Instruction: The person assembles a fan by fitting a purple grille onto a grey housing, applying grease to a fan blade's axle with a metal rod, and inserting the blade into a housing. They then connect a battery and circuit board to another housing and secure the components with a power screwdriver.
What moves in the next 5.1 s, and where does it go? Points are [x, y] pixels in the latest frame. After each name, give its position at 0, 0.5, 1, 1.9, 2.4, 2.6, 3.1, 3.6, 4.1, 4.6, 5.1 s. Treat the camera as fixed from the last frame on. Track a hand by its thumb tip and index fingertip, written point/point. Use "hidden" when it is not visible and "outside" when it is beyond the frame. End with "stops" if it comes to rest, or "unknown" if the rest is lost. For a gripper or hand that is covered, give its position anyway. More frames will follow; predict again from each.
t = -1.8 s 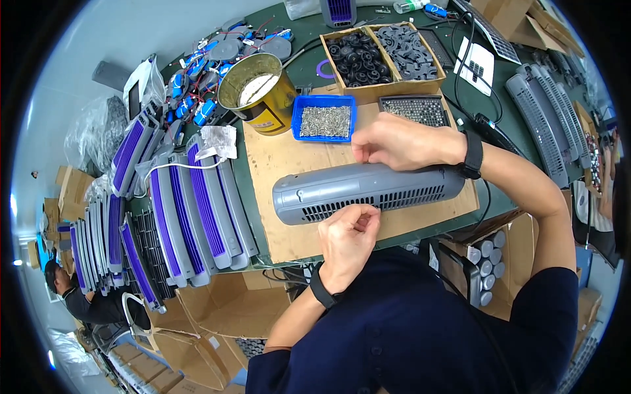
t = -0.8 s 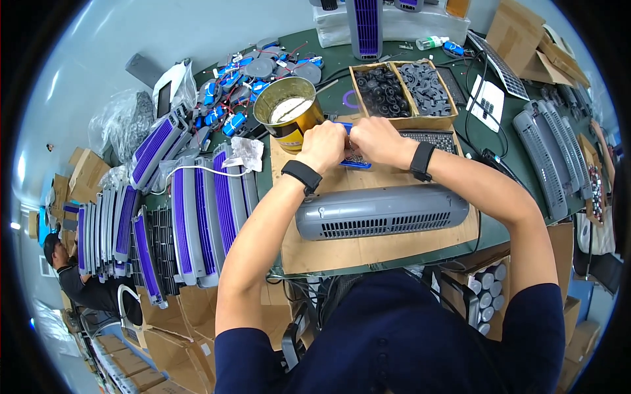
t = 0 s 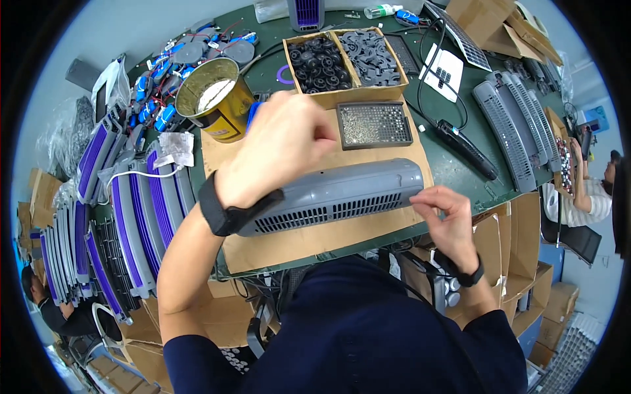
assembled grey tower fan with purple grille: [333, 196] [333, 196] [333, 196] [319, 185] [319, 189] [319, 190] [320, 193] [315, 191] [311, 193] [312, 189] [299, 207]
black corded power screwdriver: [466, 149] [466, 149] [466, 149] [479, 133] [482, 183] [467, 173] [435, 167] [476, 194] [342, 223] [286, 238] [299, 266]
left hand: [324, 140]/[329, 135] [384, 150]/[390, 146] [379, 154]/[388, 154] [337, 209]/[331, 156] [353, 190]/[367, 143] [351, 190]/[368, 145] [357, 182]/[368, 148] [337, 218]/[348, 148] [286, 217]/[296, 170] [289, 202]/[300, 171] [271, 246]/[265, 196]
right hand: [416, 207]/[410, 201] [397, 206]/[412, 202] [394, 206]/[409, 201] [462, 134]/[468, 122] [542, 207]/[482, 141] [527, 193]/[458, 134] [433, 178]/[433, 176] [557, 237]/[505, 158] [458, 247]/[355, 173] [335, 255]/[333, 223] [446, 289]/[322, 222]

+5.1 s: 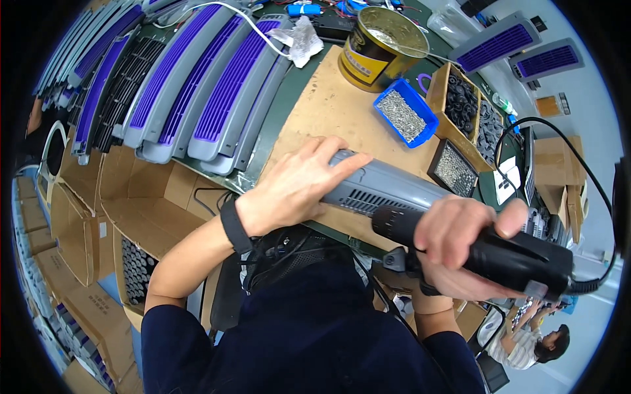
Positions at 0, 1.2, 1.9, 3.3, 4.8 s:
assembled grey tower fan with purple grille: [380, 187] [377, 183] [368, 199] stops
black corded power screwdriver: [475, 248] [415, 224] [518, 196] [504, 205] [469, 163]
left hand: [317, 198]/[367, 154] [334, 208]/[369, 165] [362, 223]/[405, 179] [353, 226]/[392, 181] [324, 209]/[352, 167]
right hand: [536, 306]/[504, 229] [367, 203]/[396, 197] [557, 219]/[522, 168] [545, 230]/[501, 183] [502, 172]/[447, 157]

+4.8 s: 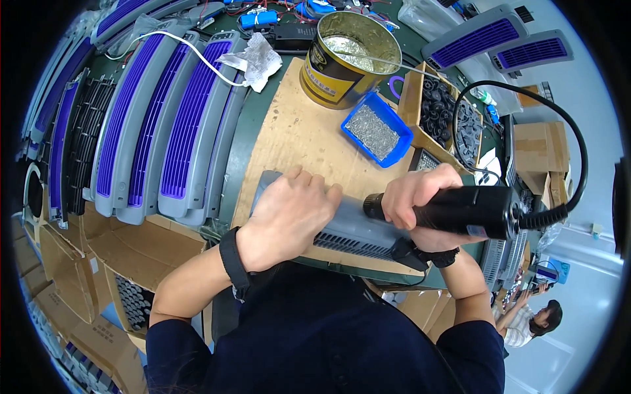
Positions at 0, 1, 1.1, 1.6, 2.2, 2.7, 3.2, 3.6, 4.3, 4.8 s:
assembled grey tower fan with purple grille: [340, 221] [357, 238] [356, 238] [365, 237] [371, 234] [387, 225] [399, 234] [405, 243] [427, 362] [378, 342]
black corded power screwdriver: [446, 210] [399, 204] [398, 204] [514, 173] [473, 206] [471, 219] stops
left hand: [303, 236]/[326, 193] [324, 252]/[323, 188] [324, 252]/[324, 191] [314, 251]/[316, 191] [294, 243]/[323, 209] [325, 191]/[318, 172] [344, 177]/[343, 184] [359, 185]/[355, 195] [376, 217]/[371, 210] [350, 193]/[345, 181]
right hand: [479, 225]/[423, 201] [342, 214]/[351, 202] [342, 215]/[350, 202] [561, 219]/[459, 130] [461, 214]/[478, 201] [449, 250]/[451, 219] [459, 248]/[451, 232] [464, 255]/[457, 240] [439, 382]/[438, 386] [381, 345]/[383, 358]

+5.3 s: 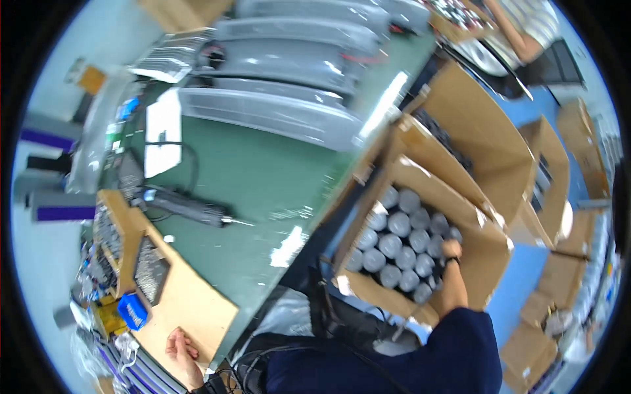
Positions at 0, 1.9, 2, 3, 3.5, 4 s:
grey fan housing half with motor: [276, 61] [185, 304] [186, 302] [184, 309] stops
grey panel with purple grille: hidden [134, 393] [134, 393] [151, 384] stops
left hand: [178, 331]/[182, 329] outside outside [169, 389]/outside outside outside
right hand: [446, 242]/[448, 243] [162, 310]/[170, 309] [163, 309]/[171, 308] [165, 311]/[170, 313] [167, 322]/[174, 322] [175, 351]/[171, 343]

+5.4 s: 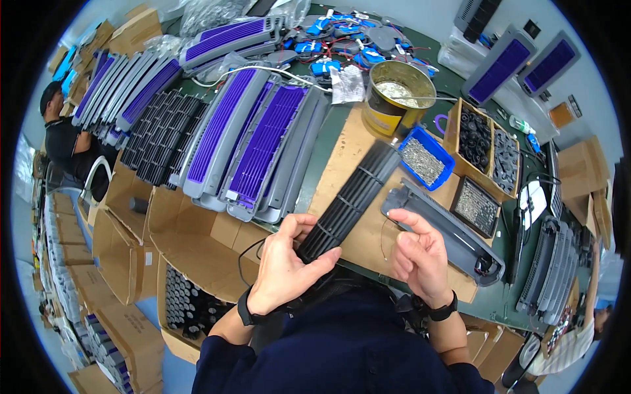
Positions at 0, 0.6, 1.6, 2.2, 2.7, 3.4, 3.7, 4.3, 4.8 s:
black cylindrical fan blade: [350, 202] [396, 195] [375, 174] [375, 175] [418, 207] [411, 231] [413, 230] [418, 228] [367, 196]
left hand: [333, 253]/[317, 222] [364, 237]/[354, 205] [349, 224]/[334, 194] [347, 225]/[332, 192] [419, 264]/[414, 205] [392, 209]/[394, 172] [386, 211]/[391, 172] [382, 201]/[395, 171] [339, 134]/[375, 150]
right hand: [402, 235]/[389, 212] [527, 300]/[530, 290] [521, 236]/[522, 229] [528, 234]/[529, 236] [419, 288]/[438, 252] [423, 281]/[442, 254] [428, 278]/[449, 255] [446, 274]/[464, 256] [453, 103]/[464, 87]

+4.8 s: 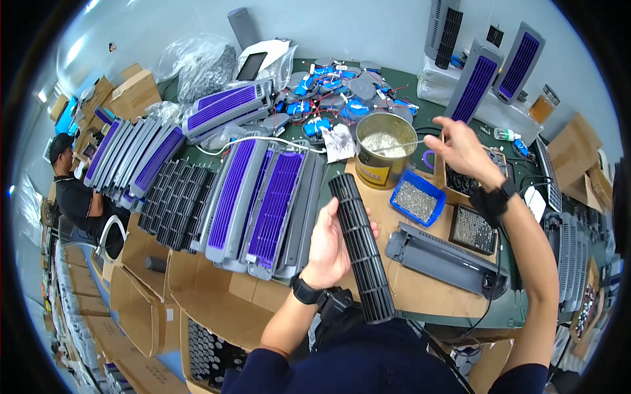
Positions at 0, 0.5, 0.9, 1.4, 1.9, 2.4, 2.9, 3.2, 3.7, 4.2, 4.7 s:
black cylindrical fan blade: [362, 248] [361, 237] [362, 231] [360, 234] [365, 238] [366, 242] [362, 238] [359, 238] [366, 251] [366, 256] [365, 258]
thin metal grease rod: [404, 145] [383, 140] [403, 127] [389, 136] [423, 153] [424, 162] [427, 168] stops
left hand: [330, 197]/[364, 206] [344, 199]/[367, 202] [344, 199]/[362, 201] [343, 201]/[359, 203] [359, 209]/[363, 198] [366, 220]/[362, 201] [379, 227]/[352, 195] [382, 234]/[352, 197] [350, 227]/[376, 214] [343, 225]/[378, 223] [343, 224]/[377, 228]
right hand: [429, 141]/[438, 121] [389, 132]/[383, 138] [412, 119]/[408, 122] [417, 120]/[407, 127] [471, 137]/[457, 145] [467, 146]/[453, 157] [472, 161]/[457, 169] [471, 164]/[457, 175] [482, 158]/[466, 169] [488, 157]/[474, 169] [479, 159]/[466, 172]

